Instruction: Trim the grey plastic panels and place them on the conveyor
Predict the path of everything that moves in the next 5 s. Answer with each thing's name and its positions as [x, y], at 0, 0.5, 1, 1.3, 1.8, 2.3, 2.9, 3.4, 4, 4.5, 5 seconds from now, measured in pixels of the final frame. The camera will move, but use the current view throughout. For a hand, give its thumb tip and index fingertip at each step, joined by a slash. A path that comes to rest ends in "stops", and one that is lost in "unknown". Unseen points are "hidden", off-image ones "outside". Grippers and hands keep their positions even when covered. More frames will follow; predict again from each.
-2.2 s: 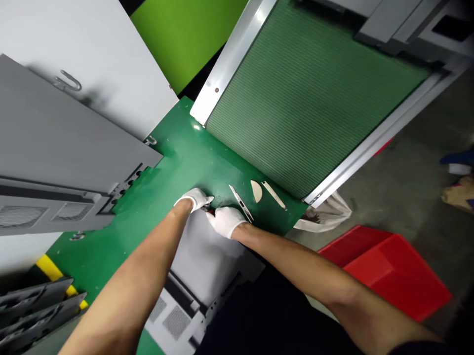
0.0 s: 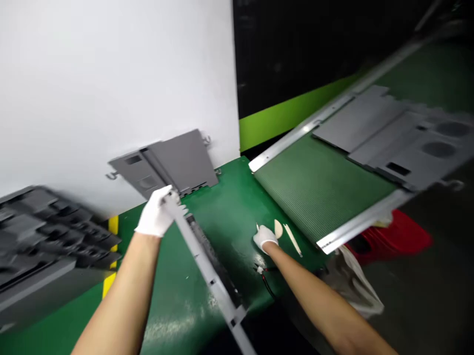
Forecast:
grey plastic panel: [211, 271] [197, 290] [180, 313] [180, 317] [180, 319] [181, 319] [178, 318] [157, 310] [164, 309] stops
trimming knife: [258, 230] [204, 309] [185, 347] [189, 350] outside outside [176, 308] [151, 227] [149, 223] [151, 225] [151, 238]
right hand: [258, 235]/[258, 233] [198, 308]/[226, 332] outside outside outside outside [149, 339]/[184, 341] [137, 229]/[166, 230] [133, 231]/[165, 220] [133, 235]/[169, 220] [132, 247]/[170, 236]

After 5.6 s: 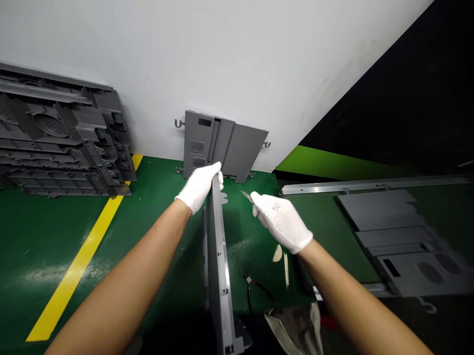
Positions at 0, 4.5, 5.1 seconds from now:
grey plastic panel: [219, 268] [234, 272] [233, 267]
trimming knife: [249, 197] [236, 183] [233, 186]
left hand: [223, 165]/[222, 183] [234, 163]/[229, 175] [231, 164]/[231, 173]
right hand: [253, 194]/[257, 217] [234, 181]/[249, 196] [237, 187]/[251, 194]

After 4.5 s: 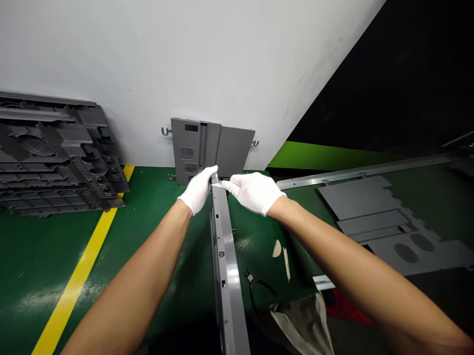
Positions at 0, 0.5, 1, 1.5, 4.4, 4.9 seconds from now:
trimming knife: [222, 184] [222, 188] [225, 190] [258, 206] hidden [262, 252]
left hand: [219, 166]/[216, 178] [217, 167]/[219, 175] [220, 166]/[223, 175] [224, 175]/[222, 177] unknown
right hand: [220, 183]/[237, 196] [223, 188]/[239, 194] [223, 195]/[242, 201] [259, 200]/[262, 224] unknown

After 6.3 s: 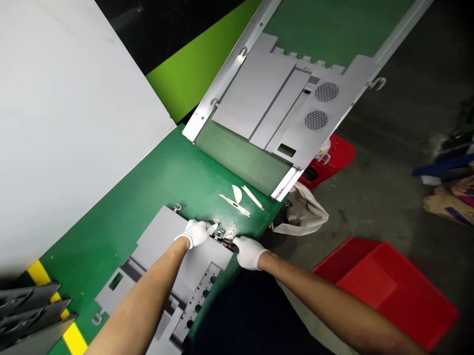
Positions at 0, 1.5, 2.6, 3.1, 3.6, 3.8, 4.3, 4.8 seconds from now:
grey plastic panel: [163, 281] [160, 288] [162, 258] [165, 282] [159, 281] stops
side cutter pliers: [229, 245] [226, 241] [227, 236] [181, 218] stops
left hand: [218, 224]/[210, 236] [226, 232]/[219, 237] [229, 194]/[229, 189] [174, 200]/[174, 211] [181, 204]/[180, 212] [186, 210]/[177, 214] [189, 207]/[184, 213] [185, 207]/[181, 214]
right hand: [240, 257]/[235, 249] [223, 246]/[234, 248] [225, 238]/[234, 249] [181, 221]/[194, 228] [178, 218]/[191, 224] [179, 220]/[191, 224] stops

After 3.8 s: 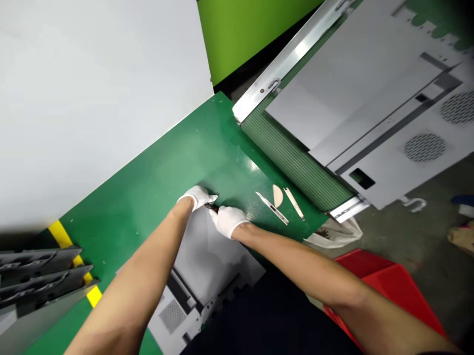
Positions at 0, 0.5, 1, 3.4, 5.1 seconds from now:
side cutter pliers: [213, 207] [216, 209] [215, 211] [277, 263] [275, 249]
right hand: [211, 212]/[222, 217] [213, 213]/[223, 219] [213, 214]/[223, 220] [280, 269]/[284, 273] [278, 264]/[277, 260]

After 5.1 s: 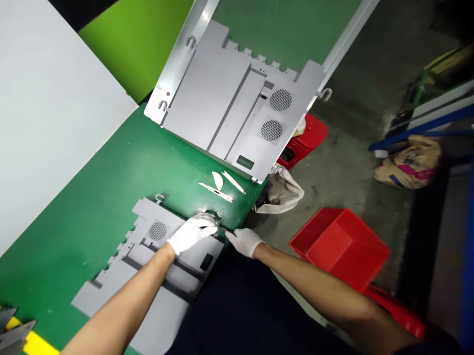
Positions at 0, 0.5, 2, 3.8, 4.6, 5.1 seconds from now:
grey plastic panel: hidden [148, 260] [144, 273] [158, 265] outside hidden
trimming knife: [216, 192] [216, 192] [216, 192] [216, 192] [148, 300] outside
side cutter pliers: [226, 230] [235, 235] [166, 207] [212, 210] [164, 279] outside
right hand: [228, 241]/[231, 239] [232, 233]/[237, 244] [161, 210]/[176, 215] [210, 217]/[220, 212] [115, 330]/[143, 337] outside

